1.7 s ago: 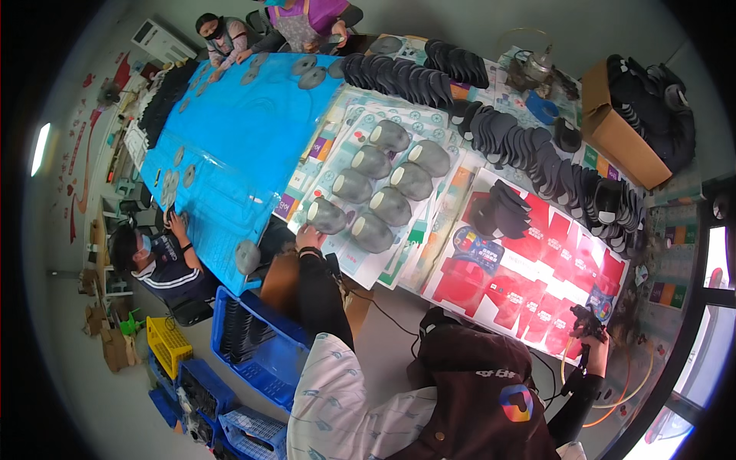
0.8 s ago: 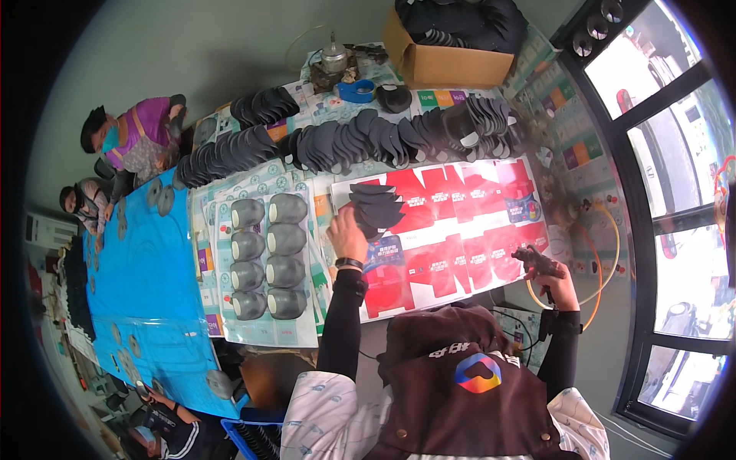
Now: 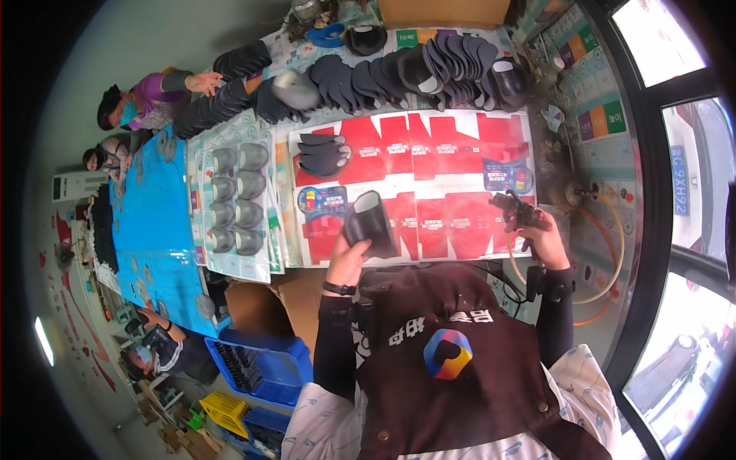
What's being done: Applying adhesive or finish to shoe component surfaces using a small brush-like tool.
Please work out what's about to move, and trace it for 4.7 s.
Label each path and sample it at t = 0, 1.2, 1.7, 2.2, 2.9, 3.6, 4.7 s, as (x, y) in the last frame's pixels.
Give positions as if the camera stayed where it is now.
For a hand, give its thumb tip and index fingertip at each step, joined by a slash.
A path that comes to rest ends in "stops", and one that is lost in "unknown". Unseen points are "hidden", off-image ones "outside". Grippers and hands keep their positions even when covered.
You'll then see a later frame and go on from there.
spray gun with red knobs: (520, 213) (517, 211) (523, 211) (530, 236) (534, 221) (534, 231) (525, 223)
black shoe toe cap with white patch: (371, 224) (414, 210) (450, 219) (454, 264) (464, 251) (431, 227) (470, 233)
left hand: (368, 242)/(363, 216) (405, 228)/(393, 202) (442, 242)/(420, 188) (455, 353)/(448, 236) (467, 349)/(454, 227) (426, 241)/(436, 200) (448, 269)/(437, 236)
right hand: (523, 230)/(513, 215) (522, 229)/(511, 215) (514, 235)/(512, 215) (515, 273)/(511, 235) (519, 253)/(511, 224) (520, 272)/(517, 227) (506, 248)/(523, 219)

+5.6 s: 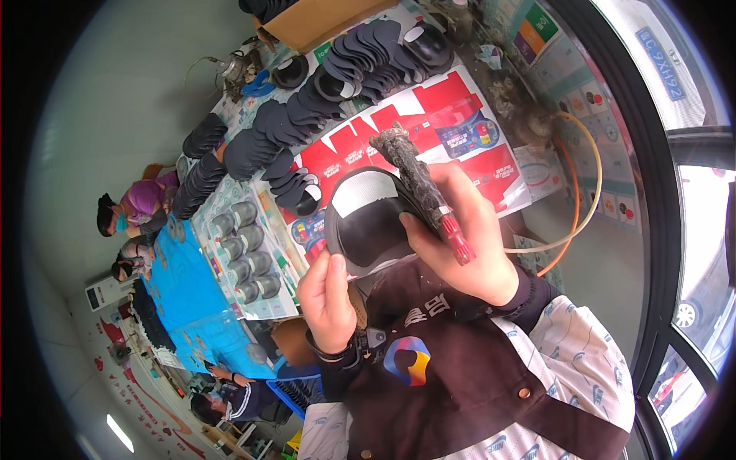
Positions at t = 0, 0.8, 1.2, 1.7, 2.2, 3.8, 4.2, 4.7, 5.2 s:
spray gun with red knobs: (420, 189) (415, 185) (424, 169) (427, 202) (403, 205) (415, 213) (417, 205) (410, 216) (402, 201)
black shoe toe cap with white patch: (370, 220) (367, 213) (340, 218) (383, 210) stops
left hand: (334, 260)/(346, 271) (352, 253)/(352, 229) (342, 219)/(338, 215) (386, 209)/(376, 207) (381, 211)/(379, 209) (379, 210)/(379, 206) (388, 208)/(381, 205) (379, 209)/(372, 207) (344, 230)/(346, 229)
right hand: (408, 224)/(421, 181) (404, 217)/(414, 173) (419, 190)/(421, 170) (436, 213)/(428, 200) (410, 209)/(409, 204) (416, 215)/(417, 212) (428, 208)/(426, 205) (410, 228)/(409, 224) (406, 214)/(403, 200)

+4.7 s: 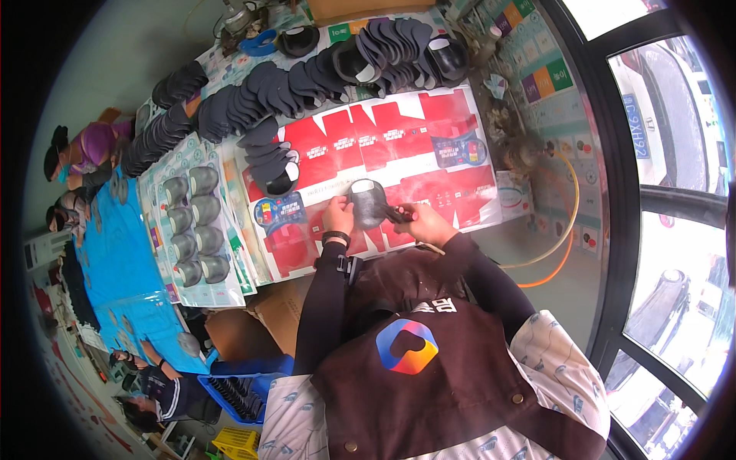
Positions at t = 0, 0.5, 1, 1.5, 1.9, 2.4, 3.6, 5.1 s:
spray gun with red knobs: (398, 214) (387, 199) (389, 204) (422, 188) (444, 190) (401, 222) (466, 212) (481, 195)
black shoe toe cap with white patch: (368, 204) (367, 203) (367, 203) (366, 204) (238, 263) (198, 291) (195, 297) (195, 297)
black shoe toe cap with white patch: (283, 178) (283, 178) (283, 178) (283, 178) (283, 178) (283, 178) (303, 211) (377, 204)
left hand: (353, 203)/(345, 200) (311, 219)/(312, 218) (320, 210)/(321, 212) (353, 206)/(349, 208) (251, 275)/(250, 273) (215, 305)/(213, 303) (296, 211)/(295, 204) (340, 219)/(353, 189)
right hand: (398, 226)/(394, 222) (389, 212)/(387, 198) (391, 212)/(385, 202) (425, 201)/(420, 183) (451, 205)/(442, 196) (402, 238)/(394, 220) (467, 230)/(459, 210) (481, 210)/(474, 195)

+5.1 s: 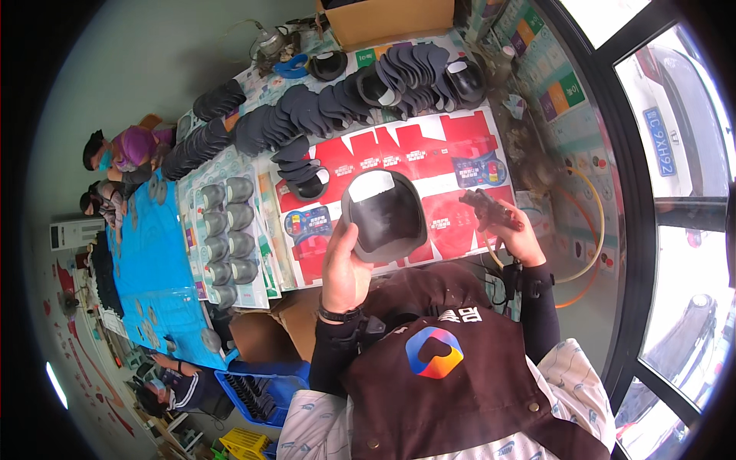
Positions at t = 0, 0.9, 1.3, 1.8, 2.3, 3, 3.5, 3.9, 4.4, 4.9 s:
spray gun with red knobs: (491, 212) (491, 212) (489, 217) (430, 220) (431, 218) (440, 214) (437, 221) (438, 217) (432, 238) (440, 230)
black shoe toe cap with white patch: (384, 215) (382, 207) (394, 208) (404, 219) stops
left hand: (348, 226)/(363, 201) (343, 212)/(365, 192) (379, 205)/(387, 198) (392, 218)/(391, 216) (398, 219)/(391, 212) (402, 218)/(395, 210) (401, 219)/(393, 210) (395, 213)/(391, 211) (399, 215)/(392, 211) (404, 218)/(395, 211)
right hand: (491, 227)/(485, 211) (491, 228)/(486, 212) (487, 233)/(482, 214) (436, 228)/(434, 222) (437, 223)/(438, 217) (443, 219)/(444, 216) (443, 226)/(442, 222) (441, 228)/(440, 217) (437, 243)/(434, 234) (447, 235)/(446, 227)

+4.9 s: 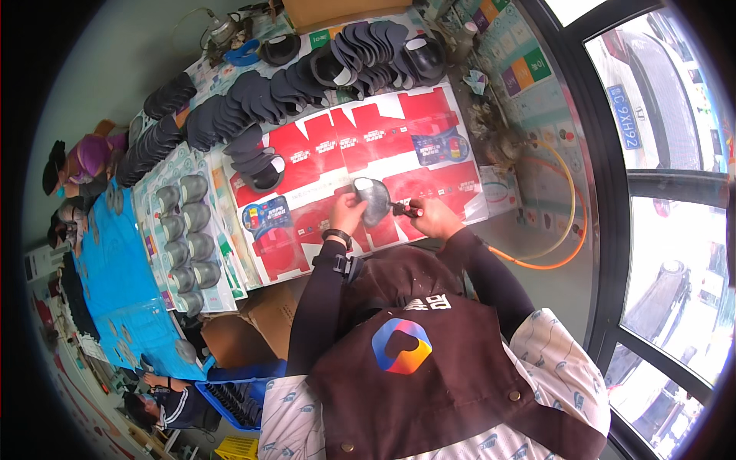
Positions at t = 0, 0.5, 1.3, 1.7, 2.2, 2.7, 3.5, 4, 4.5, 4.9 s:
spray gun with red knobs: (405, 210) (386, 193) (392, 188) (394, 201) (457, 176) (452, 192) stops
black shoe toe cap with white patch: (370, 201) (367, 201) (372, 199) (372, 199) (368, 199) (228, 302) (214, 296) stops
white and teal printed sheet: (186, 242) (186, 242) (186, 242) (186, 242) (186, 242) (186, 242) (186, 242) (182, 254) (175, 253) (169, 257)
left hand: (365, 201)/(355, 195) (351, 205)/(340, 198) (313, 210)/(312, 207) (336, 204)/(334, 207) (354, 198)/(350, 206) (231, 314)/(228, 314) (202, 329)/(202, 325) (181, 301)/(185, 300) (183, 295)/(185, 293) (179, 284)/(182, 287)
right hand: (412, 215)/(410, 208) (392, 205)/(388, 193) (396, 204)/(393, 198) (403, 205)/(396, 205) (456, 192)/(460, 170) (367, 217)/(356, 205) (249, 265)/(251, 261) (244, 271)/(246, 266) (239, 273)/(241, 261) (239, 274)/(246, 255)

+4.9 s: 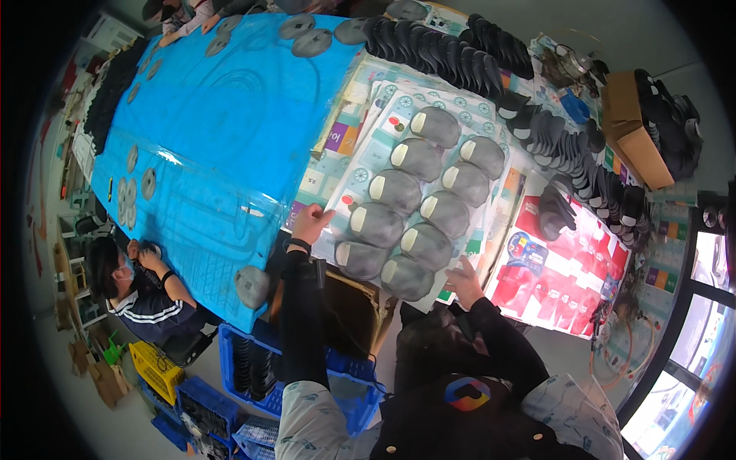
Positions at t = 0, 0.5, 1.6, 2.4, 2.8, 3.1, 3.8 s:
black shoe toe cap with white patch: (553, 224) (553, 224) (553, 224) (549, 228) (566, 232) (579, 247) (621, 356)
white and teal printed sheet: (419, 198) (416, 192) (268, 136) (597, 258) stops
left hand: (332, 213)/(324, 215) (326, 226)/(326, 218) (255, 215)/(248, 211) (542, 226)/(540, 208) (558, 229)/(562, 223) (579, 246)/(581, 238) (608, 361)/(611, 349)
right hand: (449, 273)/(456, 257) (447, 266)/(453, 249) (350, 128)/(346, 110) (617, 381)/(618, 375) (603, 382)/(604, 376) (595, 375)/(598, 367) (614, 372)/(627, 357)

